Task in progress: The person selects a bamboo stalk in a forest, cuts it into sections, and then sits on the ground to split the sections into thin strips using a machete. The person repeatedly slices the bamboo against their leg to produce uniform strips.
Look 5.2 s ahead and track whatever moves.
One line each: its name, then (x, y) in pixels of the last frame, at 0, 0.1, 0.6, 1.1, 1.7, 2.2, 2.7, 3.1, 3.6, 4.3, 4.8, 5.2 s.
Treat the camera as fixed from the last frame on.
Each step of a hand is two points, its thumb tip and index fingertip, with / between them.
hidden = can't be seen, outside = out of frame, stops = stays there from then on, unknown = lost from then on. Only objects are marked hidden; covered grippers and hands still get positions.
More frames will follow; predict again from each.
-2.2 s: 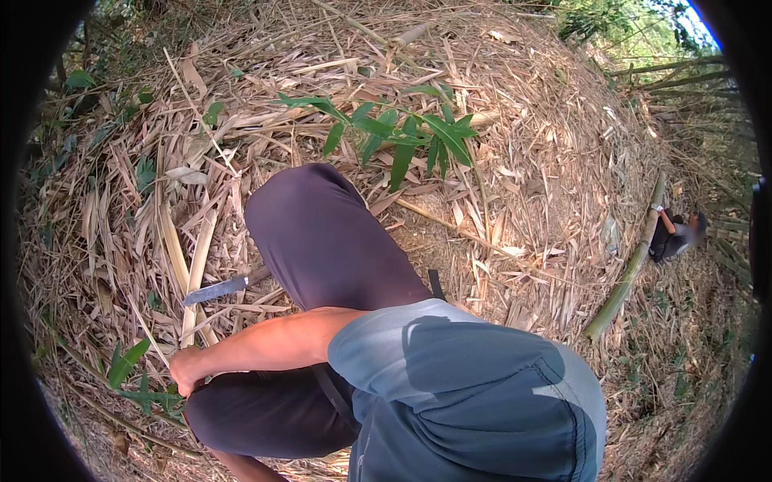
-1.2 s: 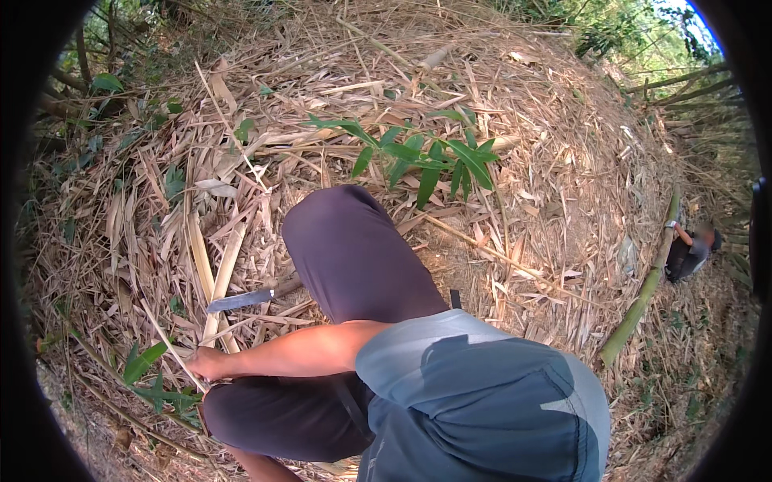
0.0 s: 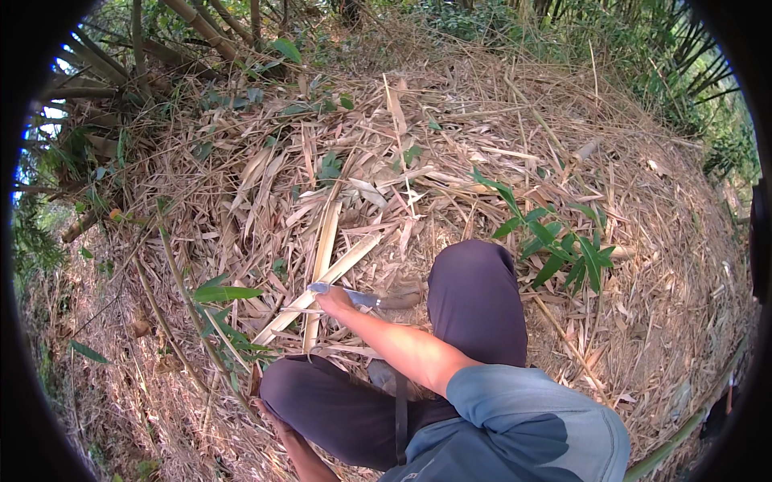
machete with wooden handle: (365, 299) (365, 299) (365, 299) (365, 299) (365, 299) (365, 299) (357, 299) (365, 293) (305, 263) (381, 234) (374, 262) (384, 260)
thin pale bamboo strip: (227, 341) (223, 361) (188, 373) (197, 448) hidden (111, 428) (266, 371) (255, 362) (204, 272) (364, 212) (389, 202) (406, 198)
brown tapered bamboo shoot: (255, 381) (253, 397) (236, 399) (256, 449) outside (177, 470) hidden hidden hidden hidden hidden hidden
left hand: (254, 399)/(265, 386) (260, 400)/(265, 390) (237, 389)/(243, 390) (248, 440)/(258, 439) outside (156, 448)/(142, 450) (298, 399)/(290, 401) (261, 385)/(265, 382) (232, 311)/(242, 305) (368, 282)/(385, 279) (384, 276)/(398, 271) (402, 274)/(411, 263)
right hand: (317, 296)/(325, 300) (318, 299)/(324, 301) (316, 295)/(321, 297) (308, 325)/(315, 327) (321, 289)/(330, 301) (340, 266)/(339, 271) (397, 304)/(402, 286) (401, 297)/(402, 285) (326, 269)/(344, 256) (438, 249)/(452, 241) (436, 253)/(441, 250) (444, 257)/(458, 247)

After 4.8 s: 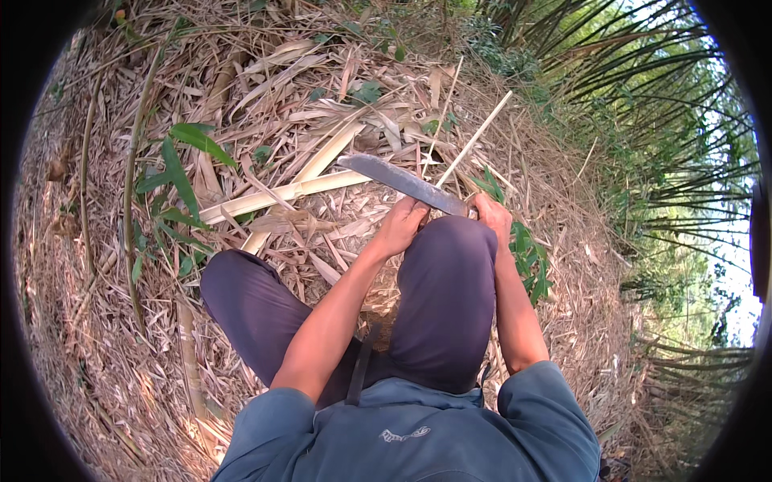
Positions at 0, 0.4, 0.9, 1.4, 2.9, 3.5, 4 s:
machete with wooden handle: (416, 188) (428, 192) (454, 194) (454, 194) (431, 192) (420, 207) (420, 202)
thin pale bamboo strip: (468, 147) (485, 153) (475, 195) (483, 160) (454, 201) (451, 154) (454, 145)
left hand: (426, 203)/(431, 208) (446, 209)/(451, 205) (440, 251)/(437, 253) (456, 209)/(451, 208) (426, 250)/(427, 264) (428, 212)/(434, 219) (429, 203)/(434, 204)
right hand: (471, 208)/(476, 208) (473, 215)/(487, 213) (486, 219)/(497, 218) (481, 215)/(490, 212) (471, 218)/(488, 215) (467, 216)/(469, 200) (460, 211)/(466, 193)

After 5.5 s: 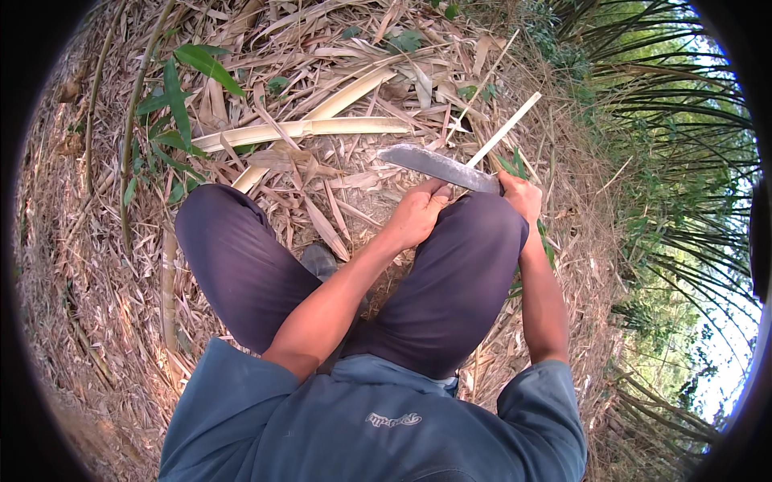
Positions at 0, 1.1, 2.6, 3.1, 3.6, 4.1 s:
machete with wooden handle: (449, 170) (451, 170) (449, 178) (449, 165) (456, 169) (466, 167)
thin pale bamboo strip: (493, 140) (464, 179) (498, 152) (481, 154) (469, 184) (453, 212)
left hand: (447, 195)/(443, 201) (421, 223)/(416, 230) (446, 199)/(446, 201) (433, 203)/(427, 211) (427, 229)/(421, 234) (413, 253)/(410, 250)

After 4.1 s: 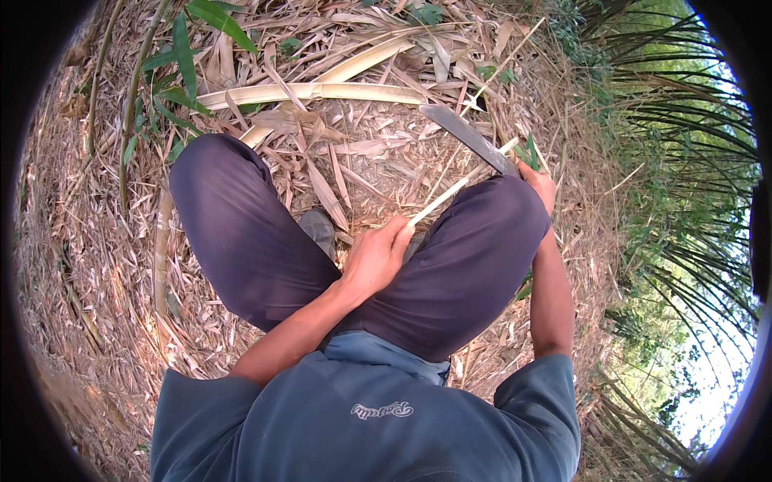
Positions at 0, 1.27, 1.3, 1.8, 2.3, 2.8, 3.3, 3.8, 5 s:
machete with wooden handle: (476, 142) (484, 139) (480, 140) (476, 142) (516, 130) (623, 40) (605, 56) (607, 64) (340, 25)
thin pale bamboo strip: (461, 184) (442, 212) (461, 190) (472, 180) (435, 174) (494, 49) (485, 71) (505, 84) outside
left hand: (415, 224)/(412, 221) (404, 244)/(411, 225) (414, 231)/(420, 216) (432, 209)/(436, 198) (374, 230)/(374, 215) (431, 116)/(431, 116) (409, 133)/(413, 132) (440, 120)/(456, 128) (209, 28)/(223, 14)
right hand: (507, 178)/(518, 174) (508, 181)/(521, 180) (507, 179)/(519, 177) (506, 174)/(518, 172) (512, 170)/(522, 183) (569, 32)/(540, 34) (554, 45)/(529, 31) (567, 54)/(541, 42) (386, 60)/(404, 61)

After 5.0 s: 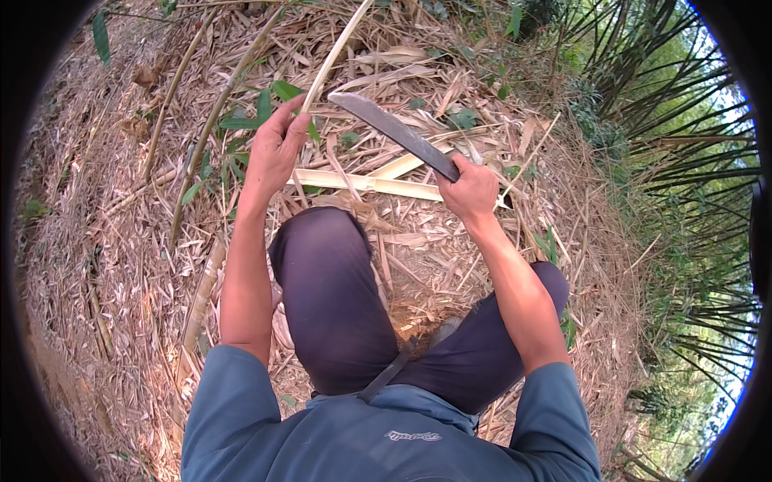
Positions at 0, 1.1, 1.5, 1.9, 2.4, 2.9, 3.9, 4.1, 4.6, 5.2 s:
machete with wooden handle: (404, 136) (301, 220) (310, 229) (313, 205) (318, 200) (313, 200) (471, 119) (497, 128) (531, 136) (511, 136)
thin pale bamboo strip: (332, 58) (313, 209) (331, 203) (281, 256) (314, 226) (286, 243) (318, 102) (360, 114) (402, 141) (396, 130)
left hand: (311, 121)/(319, 110) (294, 269)/(302, 268) (300, 251)/(301, 255) (276, 306)/(283, 323) (298, 272)/(302, 285) (291, 274)/(297, 291) (330, 106)/(338, 96) (381, 126)/(390, 118) (350, 195)/(356, 195) (331, 430)/(335, 419)
right hand: (437, 170)/(450, 171) (356, 227)/(366, 227) (364, 223)/(372, 221) (370, 220)/(374, 216) (375, 221)/(382, 218) (376, 226)/(384, 224) (435, 157)/(425, 167) (455, 157)/(449, 169) (490, 160)/(486, 172) (475, 151)/(470, 164)

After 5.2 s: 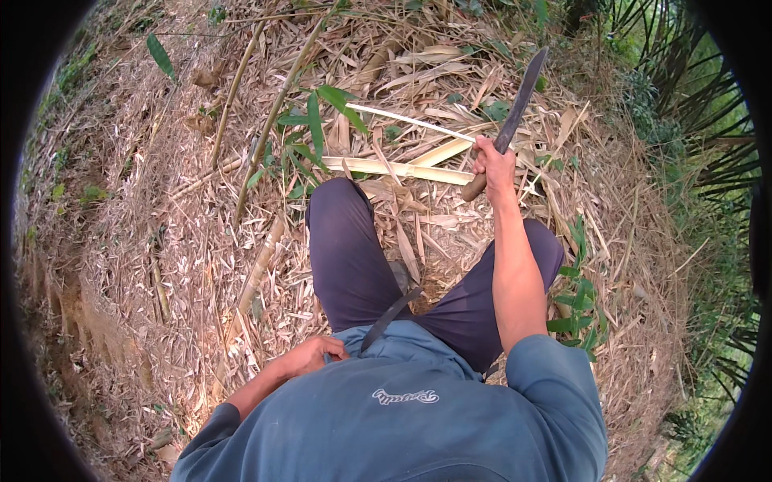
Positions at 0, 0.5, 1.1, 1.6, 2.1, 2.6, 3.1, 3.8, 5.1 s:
machete with wooden handle: (513, 120) (517, 124) (510, 124) (513, 123) (570, 126) (610, 171) (501, 200) (507, 205) (524, 214)
thin pale bamboo strip: (411, 122) (421, 124) (416, 133) (414, 143) (490, 167) (527, 193) (548, 189) (522, 216) (470, 266)
left hand: (342, 371)/(349, 362) (345, 362)/(346, 357) (340, 360)/(333, 356) (334, 346)/(336, 339) (445, 173)/(444, 173) (489, 218)/(483, 231) (503, 211)/(509, 212) (470, 239)/(474, 235) (453, 278)/(464, 263)
right hand: (480, 136)/(478, 148) (484, 138)/(482, 147) (479, 141)/(478, 151) (482, 143)/(483, 154) (536, 153)/(542, 160) (573, 184)/(567, 198) (526, 229)/(540, 229) (530, 237)/(544, 239) (539, 248)/(552, 252)

